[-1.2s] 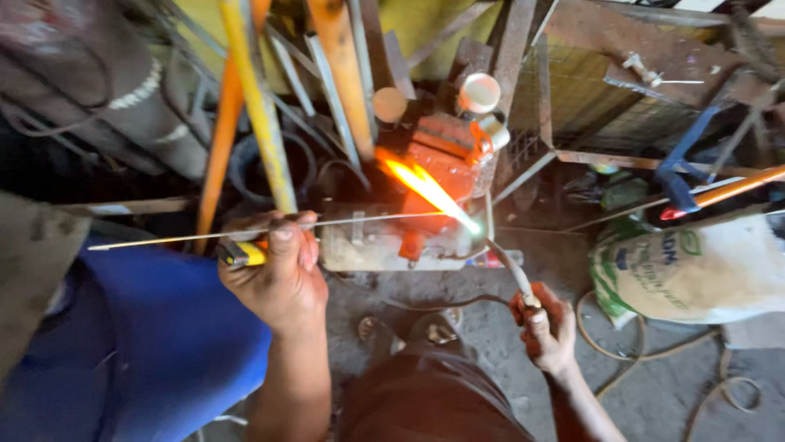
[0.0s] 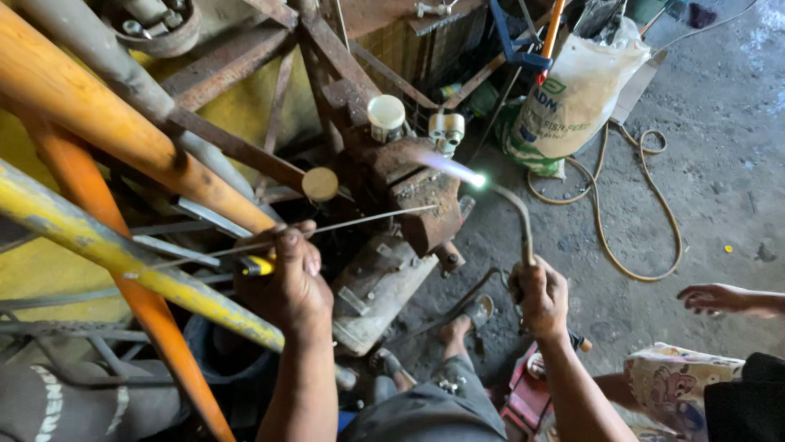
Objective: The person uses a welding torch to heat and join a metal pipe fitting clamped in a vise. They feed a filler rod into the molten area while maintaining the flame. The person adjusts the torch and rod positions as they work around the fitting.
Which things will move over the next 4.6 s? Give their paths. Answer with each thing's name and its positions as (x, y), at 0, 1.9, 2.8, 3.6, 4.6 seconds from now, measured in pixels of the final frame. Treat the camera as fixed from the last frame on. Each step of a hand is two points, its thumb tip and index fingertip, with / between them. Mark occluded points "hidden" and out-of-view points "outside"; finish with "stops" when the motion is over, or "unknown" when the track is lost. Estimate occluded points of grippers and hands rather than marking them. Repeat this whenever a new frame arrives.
gas welding torch: (527, 252) (507, 259) (518, 231) (529, 218) (519, 186)
thin metal filler rod: (294, 236) (367, 237) (339, 238) (357, 238) (403, 239)
yellow lighter: (255, 265) hidden (314, 266) (336, 271) (396, 267)
left hand: (290, 234)/(278, 231) (338, 229)/(342, 228) (342, 237)/(324, 237) (362, 238)/(345, 241) (409, 234)/(398, 241)
right hand: (538, 261)/(516, 278) (520, 266)/(507, 278) (533, 230)/(505, 254) (541, 210)/(519, 239) (530, 181)/(520, 207)

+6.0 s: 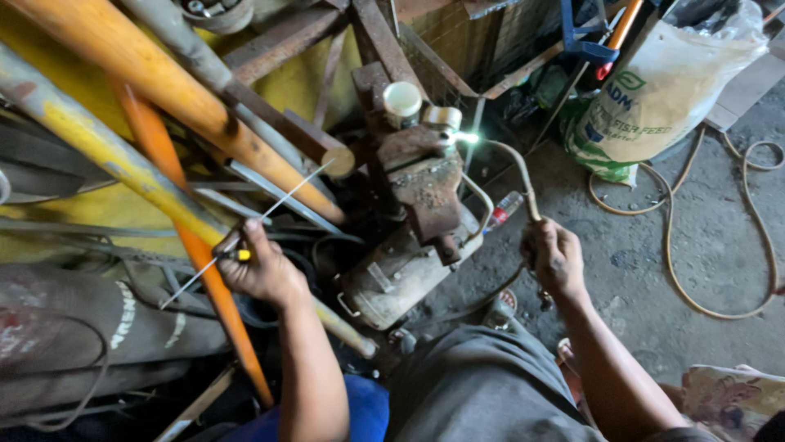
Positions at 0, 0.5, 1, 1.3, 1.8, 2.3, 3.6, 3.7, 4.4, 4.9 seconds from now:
gas welding torch: (534, 211) (532, 215) (539, 216) (536, 222) (550, 206) (551, 206) (551, 208) (550, 208) (538, 194) (536, 183)
thin metal filler rod: (248, 231) (244, 208) (243, 211) (235, 217) (249, 211) (254, 215) (249, 220) (262, 227) (339, 255) (365, 242)
yellow lighter: (240, 254) (237, 224) (232, 225) (228, 229) (238, 226) (243, 233) (225, 252) (235, 263) (328, 284) (353, 275)
left hand: (244, 211)/(238, 225) (239, 180)/(226, 184) (238, 180)/(222, 186) (239, 184)/(229, 193) (250, 182)/(242, 194) (249, 189)/(239, 201) (242, 212)/(237, 226) (261, 225)/(252, 237) (353, 240)/(331, 250) (372, 234)/(352, 246)
right hand: (543, 206)/(521, 229) (542, 211)/(518, 240) (552, 215)/(526, 245) (549, 218)/(522, 246) (562, 200)/(534, 227) (563, 204)/(533, 227) (565, 210)/(542, 235) (565, 208)/(541, 234) (553, 195)/(528, 220) (552, 179)/(525, 204)

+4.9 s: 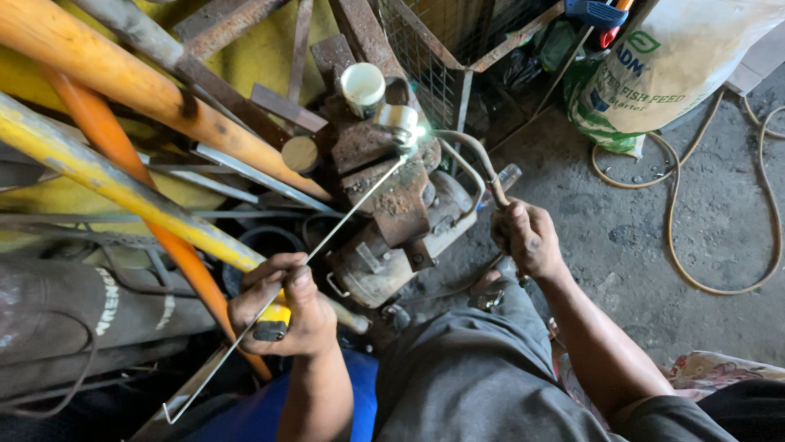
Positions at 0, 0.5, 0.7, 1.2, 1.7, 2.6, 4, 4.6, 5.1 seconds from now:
gas welding torch: (500, 196) (499, 203) (497, 206) (493, 213) (493, 208) (510, 210) (508, 204) (501, 209) (497, 227)
thin metal filler rod: (288, 280) (290, 279) (284, 278) (275, 276) (285, 274) (294, 282) (294, 282) (288, 282) (262, 273)
yellow lighter: (272, 319) (271, 318) (267, 318) (259, 313) (264, 314) (271, 327) (283, 316) (277, 315) (249, 303)
left hand: (297, 270)/(273, 284) (296, 271)/(272, 281) (292, 270)/(267, 281) (285, 267)/(259, 279) (291, 268)/(264, 279) (298, 277)/(271, 290) (311, 265)/(285, 278) (306, 264)/(279, 277) (284, 255)/(257, 263)
right hand: (515, 196)/(490, 217) (515, 205)/(494, 225) (511, 211)/(494, 235) (507, 221)/(492, 242) (506, 215)/(494, 241) (525, 215)/(511, 243) (521, 211)/(510, 240) (514, 216)/(505, 245) (508, 243)/(495, 260)

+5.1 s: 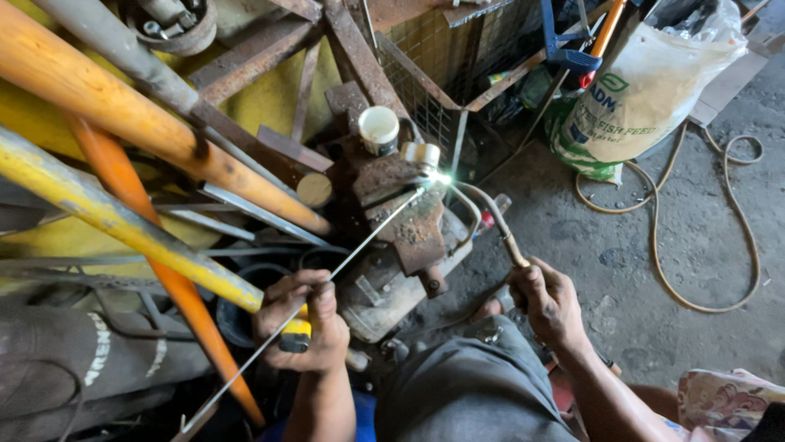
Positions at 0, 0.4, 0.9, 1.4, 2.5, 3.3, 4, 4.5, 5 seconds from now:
gas welding torch: (515, 252) (501, 265) (485, 274) (482, 271) (506, 257) (502, 247) stops
thin metal filler rod: (305, 303) (283, 303) (273, 299) (263, 301) (294, 303) (308, 298) stops
yellow lighter: (294, 334) (271, 335) (256, 331) (249, 332) (283, 334) (299, 332) stops
left hand: (326, 285)/(301, 294) (305, 287)/(278, 294) (293, 286)/(266, 290) (282, 287)/(256, 292) (313, 288)/(287, 293) (327, 280)/(302, 292) stops
right hand: (528, 266)/(514, 284) (510, 280)/(501, 296) (492, 289)/(482, 306) (490, 285)/(479, 301) (518, 270)/(504, 287) (517, 257)/(509, 279) (517, 257)/(507, 274) (515, 254)/(505, 277) (515, 258)/(505, 282)

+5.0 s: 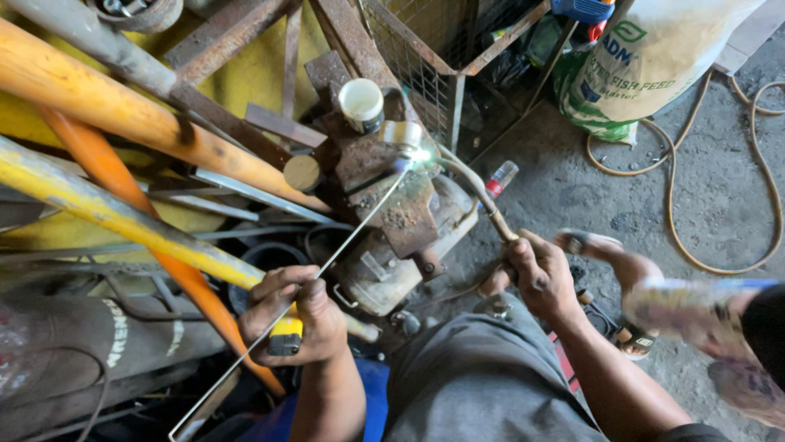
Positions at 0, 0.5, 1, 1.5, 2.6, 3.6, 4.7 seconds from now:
gas welding torch: (503, 228) (503, 226) (503, 226) (504, 228) (505, 228) (530, 121) (477, 41)
thin metal filler rod: (293, 300) (301, 291) (300, 293) (296, 296) (288, 300) (433, 276) (568, 207)
yellow lighter: (285, 336) (297, 322) (293, 327) (285, 333) (276, 335) (447, 324) (595, 216)
left hand: (316, 285)/(284, 296) (328, 274)/(294, 285) (321, 277)/(290, 288) (312, 284)/(282, 295) (304, 286)/(272, 293) (439, 265)/(416, 296) (539, 179)/(555, 202)
right hand: (517, 240)/(507, 264) (520, 240)/(508, 262) (519, 240)/(506, 259) (519, 241)/(508, 264) (520, 242)/(508, 264) (557, 117)/(555, 147) (492, 24)/(495, 60)

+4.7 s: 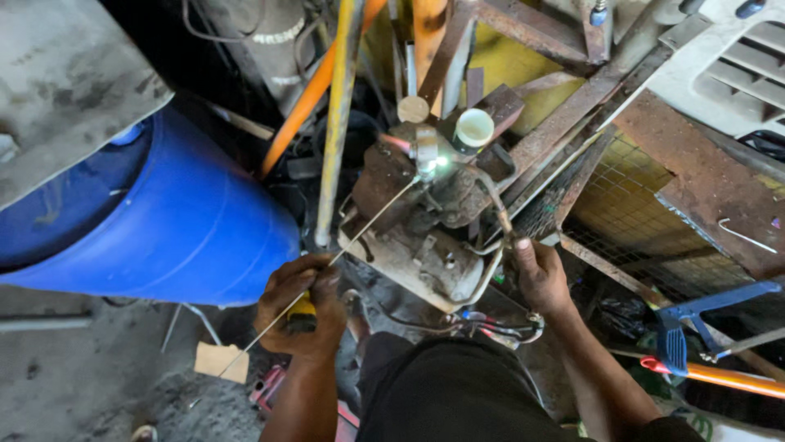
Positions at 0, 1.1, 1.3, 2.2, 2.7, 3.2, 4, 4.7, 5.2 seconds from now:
gas welding torch: (507, 227) (504, 227) (505, 228) (503, 234) (505, 230) (503, 234) (504, 281) (478, 316) (478, 296)
thin metal filler rod: (307, 290) (327, 291) (326, 290) (322, 283) (322, 282) (299, 282) (273, 123) (273, 102) (261, 111)
yellow lighter: (302, 313) (332, 300) (324, 312) (320, 303) (327, 291) (290, 311) (267, 138) (272, 109) (244, 123)
left hand: (332, 267)/(305, 276) (355, 259)/(336, 267) (350, 266)/(327, 276) (350, 259)/(325, 266) (356, 249)/(332, 257) (315, 265)/(291, 277) (295, 116)/(278, 117) (297, 72)/(283, 78) (264, 86)/(259, 99)
right hand: (518, 232)/(503, 254) (523, 236)/(506, 261) (522, 239)/(503, 256) (518, 248)/(504, 270) (522, 243)/(504, 269) (518, 247)/(503, 267) (510, 301)/(497, 300) (478, 336)/(458, 351) (479, 315)/(465, 325)

